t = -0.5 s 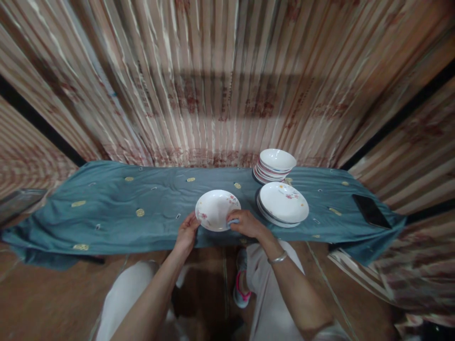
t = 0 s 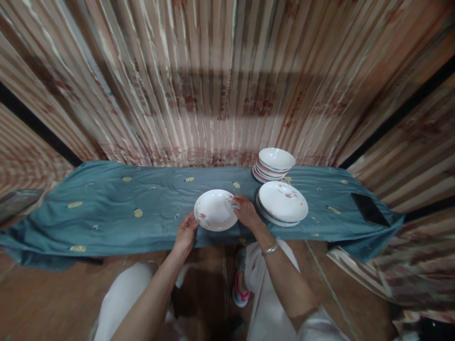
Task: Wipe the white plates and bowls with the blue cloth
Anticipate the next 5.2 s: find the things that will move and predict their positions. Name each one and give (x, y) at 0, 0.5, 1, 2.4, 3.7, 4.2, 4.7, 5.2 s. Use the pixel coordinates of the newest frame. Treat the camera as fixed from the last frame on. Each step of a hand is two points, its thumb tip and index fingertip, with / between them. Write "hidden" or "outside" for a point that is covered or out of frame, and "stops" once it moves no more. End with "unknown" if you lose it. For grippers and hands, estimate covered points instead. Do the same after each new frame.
white plate with floral pattern: (216, 210) (216, 210) (216, 210) (245, 193) (282, 198) stops
small blue cloth: (234, 205) (231, 199) (228, 194) (277, 196) hidden (262, 201) (217, 197) (213, 198)
left hand: (202, 219)/(197, 212) (202, 219)/(198, 212) (202, 219)/(197, 212) (227, 199)/(222, 188) (263, 202)/(262, 193) (247, 207)/(242, 197) (220, 214)/(218, 201) (217, 211)/(217, 199)

